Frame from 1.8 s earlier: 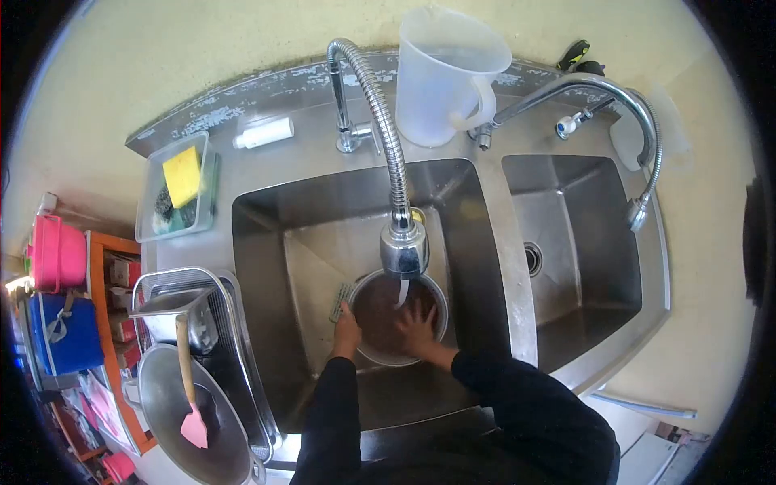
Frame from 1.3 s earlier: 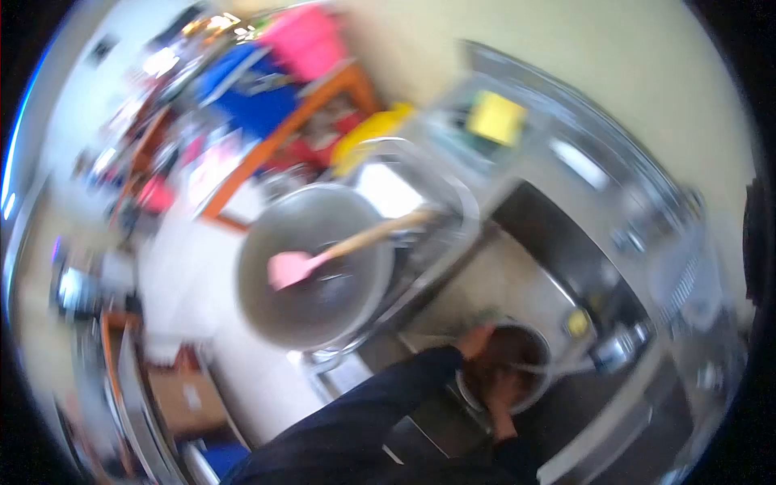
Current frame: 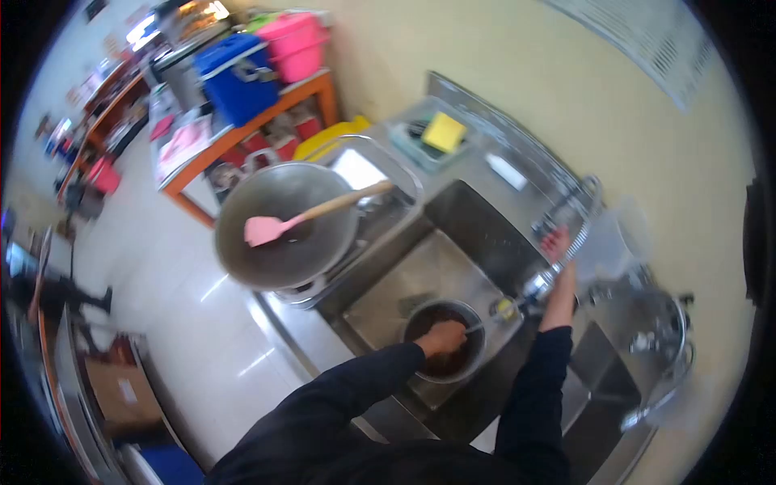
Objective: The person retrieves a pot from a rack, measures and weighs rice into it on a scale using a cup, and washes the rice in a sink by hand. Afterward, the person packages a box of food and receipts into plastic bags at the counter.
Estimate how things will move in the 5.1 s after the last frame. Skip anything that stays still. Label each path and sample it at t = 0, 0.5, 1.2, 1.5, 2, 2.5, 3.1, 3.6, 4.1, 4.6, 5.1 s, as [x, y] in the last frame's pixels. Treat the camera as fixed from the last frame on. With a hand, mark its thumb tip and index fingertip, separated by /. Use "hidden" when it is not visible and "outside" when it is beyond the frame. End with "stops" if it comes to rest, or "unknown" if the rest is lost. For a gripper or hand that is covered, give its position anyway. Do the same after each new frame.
left hand: [463, 340]/[458, 339] [281, 385]/[304, 383] [117, 290]/[131, 292] [96, 274]/[104, 272] [84, 236]/[87, 236] [90, 226]/[93, 229] [96, 190]/[96, 191] [116, 148]/[117, 150] [138, 107]/[139, 108] stops
right hand: [565, 224]/[550, 228] [496, 343]/[502, 339] [211, 297]/[221, 297] [136, 218]/[139, 215] [145, 229]/[150, 235] [123, 183]/[126, 184] [123, 167]/[127, 171] [142, 86]/[144, 80] [152, 60]/[152, 58] [163, 55]/[162, 53] [144, 69]/[148, 70]

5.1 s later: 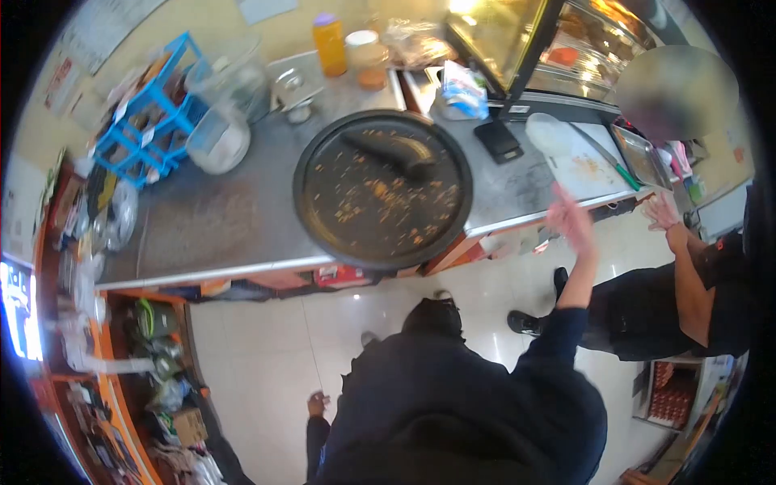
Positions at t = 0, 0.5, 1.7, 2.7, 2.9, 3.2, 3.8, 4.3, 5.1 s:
large clear plastic bag: [121, 216] [121, 216] [121, 216] [89, 261] [82, 268] [82, 289] [83, 287] [105, 255] [160, 215]
small pack of clear plastic pouches: hidden hidden [64, 279] [68, 253] [59, 253] [68, 272] hidden hidden hidden
left hand: [318, 391]/[320, 389] [293, 356]/[295, 356] [194, 382]/[196, 380] [89, 281]/[87, 280] [82, 290]/[81, 288] [75, 302]/[75, 301] [74, 290]/[77, 285] [93, 249]/[95, 247] [144, 223]/[153, 210]
right hand: [570, 197]/[555, 187] [398, 327]/[401, 325] [108, 335]/[112, 336] [71, 242]/[71, 239] [60, 245]/[62, 233] [91, 275]/[90, 262] [92, 280]/[94, 273] [114, 239]/[125, 227] [167, 218]/[167, 185]

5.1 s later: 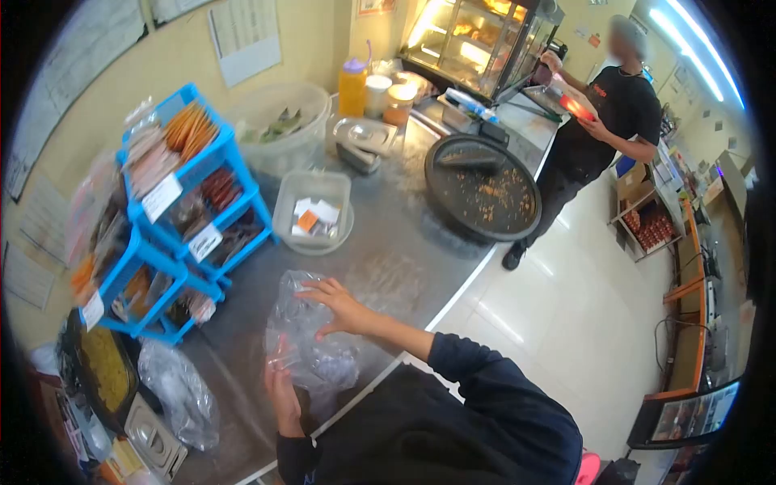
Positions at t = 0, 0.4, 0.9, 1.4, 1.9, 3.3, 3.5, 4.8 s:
large clear plastic bag: [309, 339] [380, 289] [377, 309] [361, 311] [361, 316] [363, 317] [361, 318] [314, 334]
left hand: [286, 370]/[282, 345] [301, 351]/[294, 339] [291, 359]/[288, 354] [290, 349]/[286, 346] [290, 352]/[288, 339] [297, 348]/[292, 329] [293, 348]/[285, 329] [264, 378]/[228, 374]
right hand: [321, 337]/[299, 294] [378, 241]/[364, 229] [385, 255]/[366, 245] [384, 260]/[364, 251] [390, 262]/[368, 250] [407, 262]/[386, 253] [405, 263]/[384, 254] [379, 274]/[378, 247]

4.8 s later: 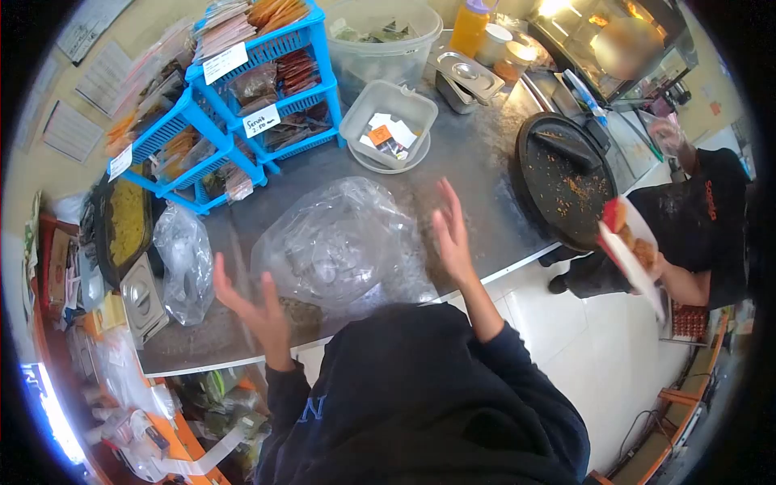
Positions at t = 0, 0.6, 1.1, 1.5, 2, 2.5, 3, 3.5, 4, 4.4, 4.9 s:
red and white takeout box of fried chicken: [630, 249] [630, 249] [450, 226] [405, 243] [392, 240] stops
printed order receipt: hidden hidden hidden hidden hidden [688, 47] [688, 47] [682, 89] [662, 226] [629, 261] [523, 261]
left hand: [263, 275]/[226, 258] [434, 311]/[435, 279] [409, 267]/[401, 240] [338, 273]/[338, 250] [417, 373]/[459, 351] [566, 234]/[560, 230] [656, 174]/[629, 162] [669, 159]/[650, 142] [638, 222]/[634, 197] [613, 282]/[620, 240] [496, 296]/[499, 235]
right hand: [432, 214]/[443, 186] [587, 237]/[586, 224] [494, 239]/[490, 239] [643, 177]/[640, 165] [698, 170]/[695, 167] [691, 88]/[694, 85] [681, 57]/[685, 53] [679, 104]/[677, 99] [663, 267]/[670, 233] [636, 235]/[618, 214] [519, 214]/[503, 184]

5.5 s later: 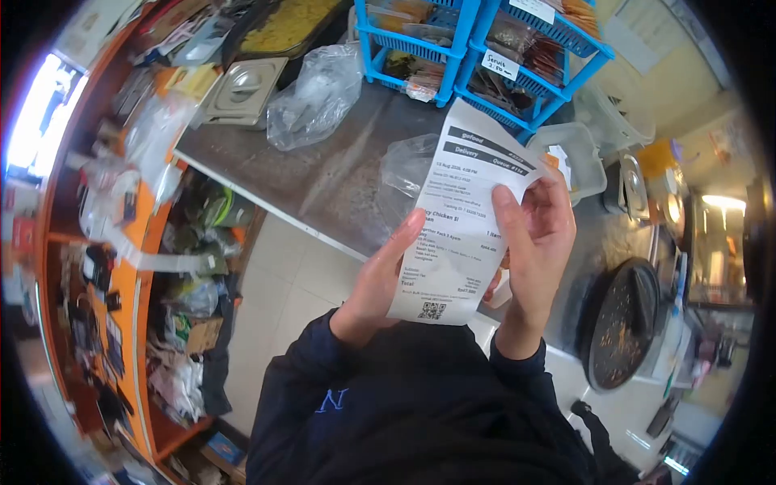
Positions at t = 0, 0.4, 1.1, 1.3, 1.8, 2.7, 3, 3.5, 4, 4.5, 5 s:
large clear plastic bag: [406, 176] [406, 176] [402, 179] [354, 161] [371, 162] stops
red and white takeout box of fried chicken: [497, 289] [497, 289] [497, 289] [497, 289] [497, 289] [490, 273] [503, 274] [492, 266] [501, 270] [493, 260] [494, 261]
printed order receipt: [463, 216] [332, 194] [308, 201] [349, 206] [344, 210] stops
left hand: [417, 212]/[467, 200] [316, 227]/[330, 196] [295, 222]/[298, 198] [337, 221]/[338, 196] [292, 229]/[288, 206] [479, 285]/[492, 248] [494, 268]/[482, 222] [458, 270]/[450, 249] [457, 260]/[453, 238] [458, 250]/[448, 244] [491, 260]/[492, 231]
right hand: [498, 197]/[515, 164] [349, 169]/[366, 144] [385, 179]/[396, 150] [354, 158]/[353, 127] [336, 172]/[352, 138] [497, 350]/[521, 346] [497, 309]/[518, 312] [511, 289]/[520, 288] [517, 295]/[528, 289] [518, 279]/[515, 280] [518, 255]/[523, 244]

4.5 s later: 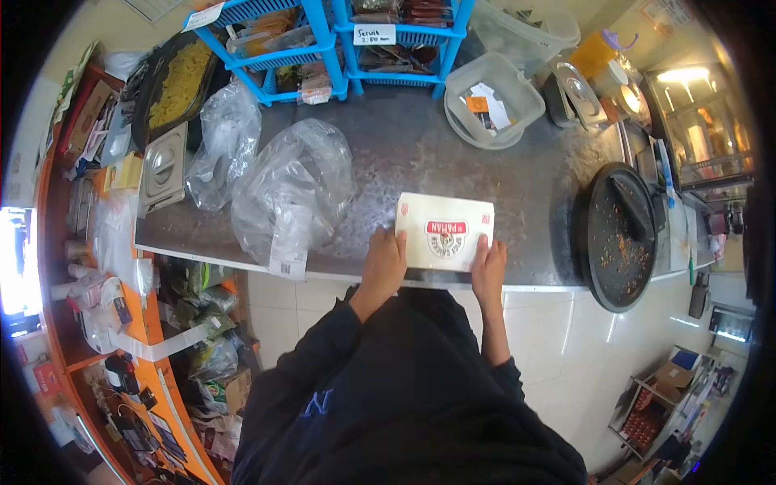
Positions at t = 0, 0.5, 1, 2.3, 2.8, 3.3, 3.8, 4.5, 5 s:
red and white takeout box of fried chicken: [445, 233] [443, 236] [448, 239] hidden hidden hidden hidden [162, 373] [387, 263]
small white label sticker: hidden hidden hidden [136, 349] [136, 350] [129, 348] [131, 363] [166, 339] [462, 227]
long strip of label paper: [158, 350] [158, 350] [158, 350] [143, 340] [141, 339] [147, 339] [153, 345] stops
left hand: [406, 237]/[397, 232] [440, 236]/[430, 207] [439, 234]/[425, 201] [142, 355]/[141, 354] [136, 358]/[135, 358] [137, 362]/[136, 360] [122, 367]/[123, 367] [143, 356]/[142, 351] [396, 279]/[386, 235]
right hand: [482, 239]/[482, 239] [469, 219]/[470, 205] [477, 213]/[474, 201] [134, 352]/[129, 351] [133, 358]/[129, 356] [123, 351]/[120, 350] [126, 368]/[121, 364] [153, 355]/[158, 352] [448, 239]/[465, 228]

